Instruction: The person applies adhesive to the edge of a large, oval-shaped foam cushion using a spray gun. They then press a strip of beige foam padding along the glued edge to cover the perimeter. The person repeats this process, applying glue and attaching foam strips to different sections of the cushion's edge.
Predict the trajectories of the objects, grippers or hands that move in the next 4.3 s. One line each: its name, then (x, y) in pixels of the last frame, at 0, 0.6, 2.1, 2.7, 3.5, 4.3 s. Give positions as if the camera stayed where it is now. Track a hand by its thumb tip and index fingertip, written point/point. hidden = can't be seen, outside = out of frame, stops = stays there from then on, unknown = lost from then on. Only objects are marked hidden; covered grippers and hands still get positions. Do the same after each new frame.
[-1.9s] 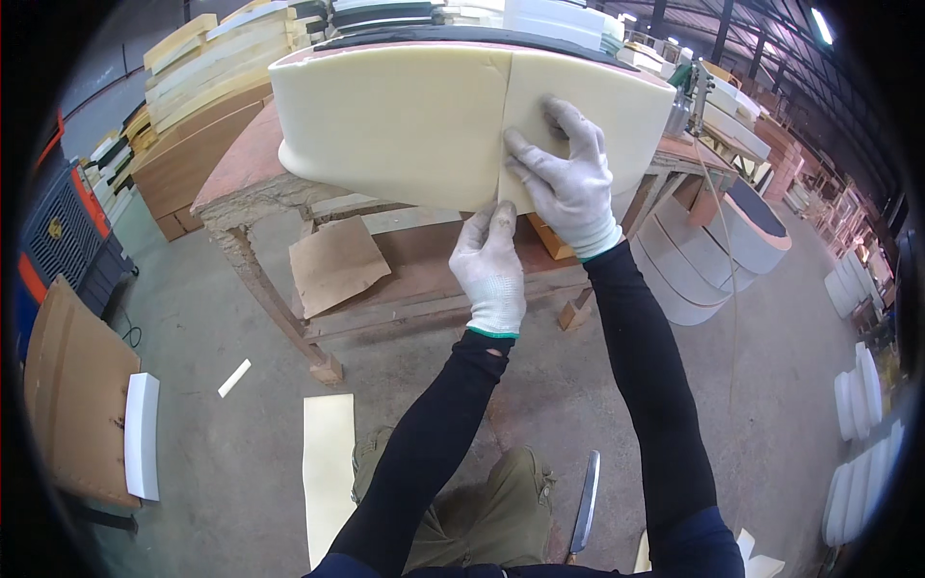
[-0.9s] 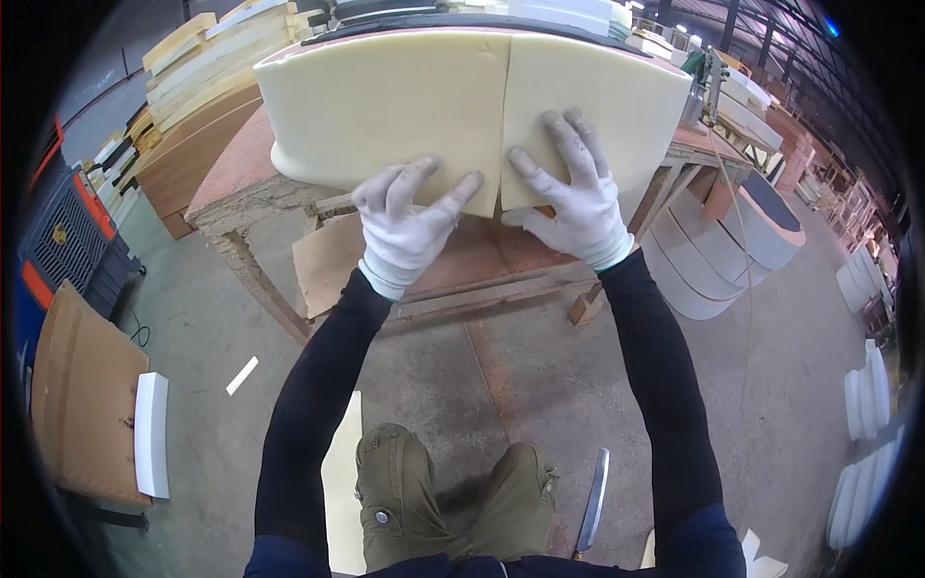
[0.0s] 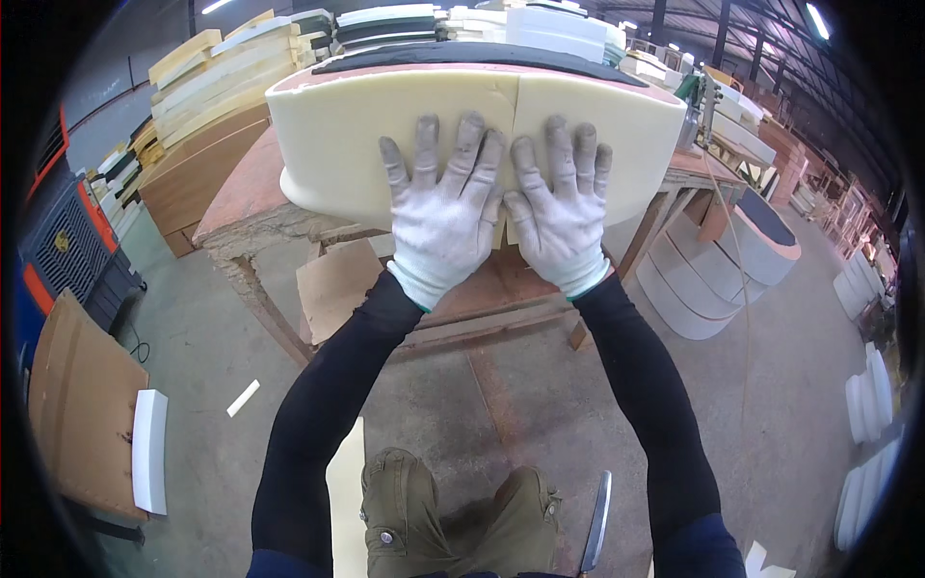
oval wooden seat frame with foam edge: (474, 130) (475, 142) (482, 152) (475, 142) (450, 110) (452, 132)
left hand: (487, 194)/(495, 138) (482, 175)/(485, 108) (229, 148)/(262, 165) (248, 71)/(275, 76) (290, 14)/(294, 33) (242, 129)/(234, 146)
right hand: (516, 195)/(518, 144) (539, 169)/(546, 113) (642, 97)/(626, 106) (680, 120)/(661, 128) (604, 37)/(594, 71) (658, 77)/(654, 81)

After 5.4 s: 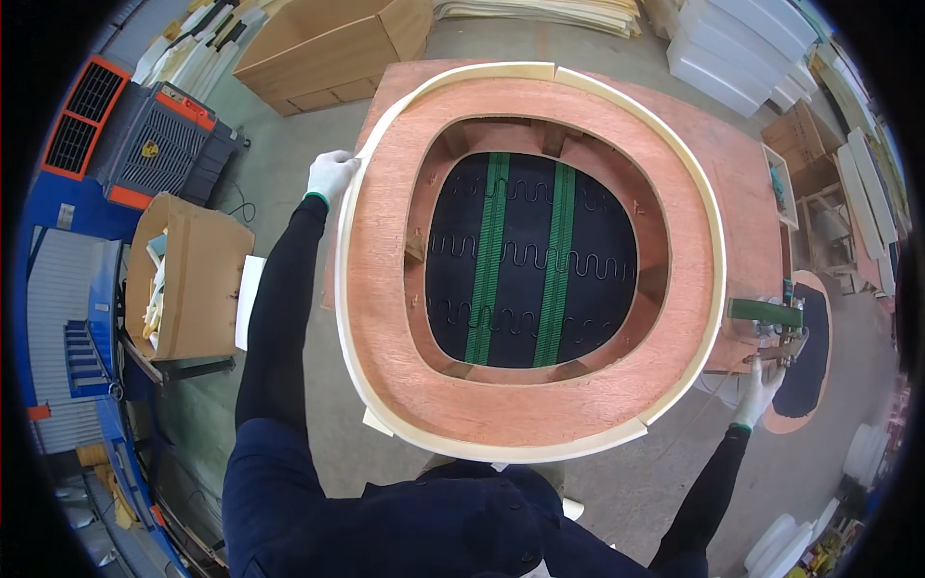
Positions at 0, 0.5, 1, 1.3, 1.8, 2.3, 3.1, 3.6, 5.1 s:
metal spray gun with green strap: (767, 324) (766, 321) (774, 330) (813, 411) (613, 275) (605, 220) (504, 210) (600, 229) (667, 536)
left hand: (355, 162)/(353, 159) (351, 146)/(351, 149) (350, 134)/(350, 137) (358, 118)/(358, 118) (308, 365)/(302, 358) (382, 485)/(382, 484) (370, 464)/(372, 464) (369, 454)/(369, 456) (357, 421)/(355, 423)
right hand: (759, 361)/(784, 363) (777, 343)/(780, 339) (791, 346)/(786, 345) (843, 427)/(835, 414) (627, 208)/(629, 208) (607, 154)/(613, 149) (490, 156)/(504, 154) (613, 157)/(617, 162) (740, 458)/(731, 457)

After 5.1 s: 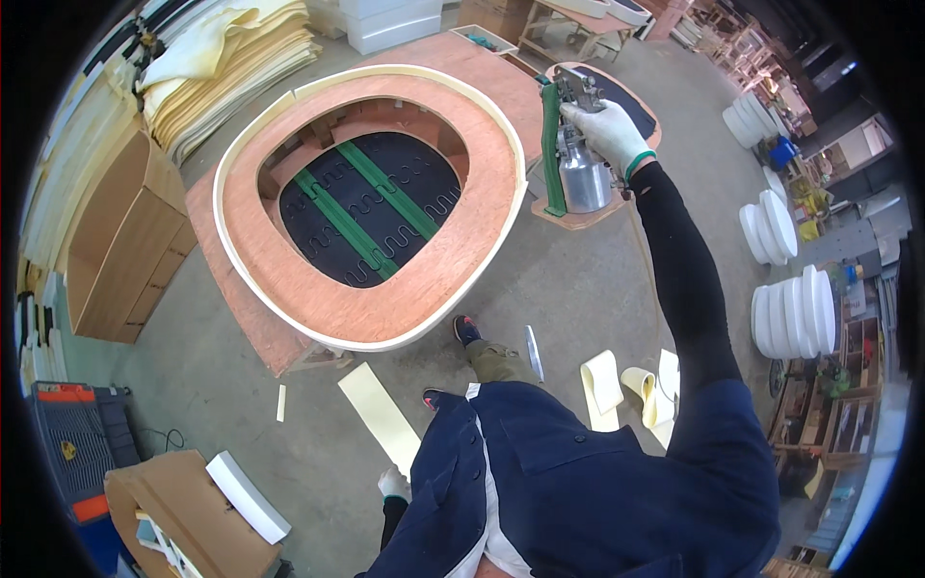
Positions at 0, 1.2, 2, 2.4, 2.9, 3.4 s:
metal spray gun with green strap: (577, 152) (581, 303) (545, 419) (549, 417) (590, 304) (606, 186)
left hand: (396, 465)/(397, 469) (321, 458)/(325, 461) (318, 447)/(321, 452) (340, 433)/(341, 434) (491, 287)/(516, 312) (496, 236)/(500, 240)
right hand: (561, 107)/(563, 118) (582, 262)/(582, 263) (547, 395)/(556, 382) (559, 395)/(566, 387) (597, 275)/(597, 277) (593, 178)/(579, 163)

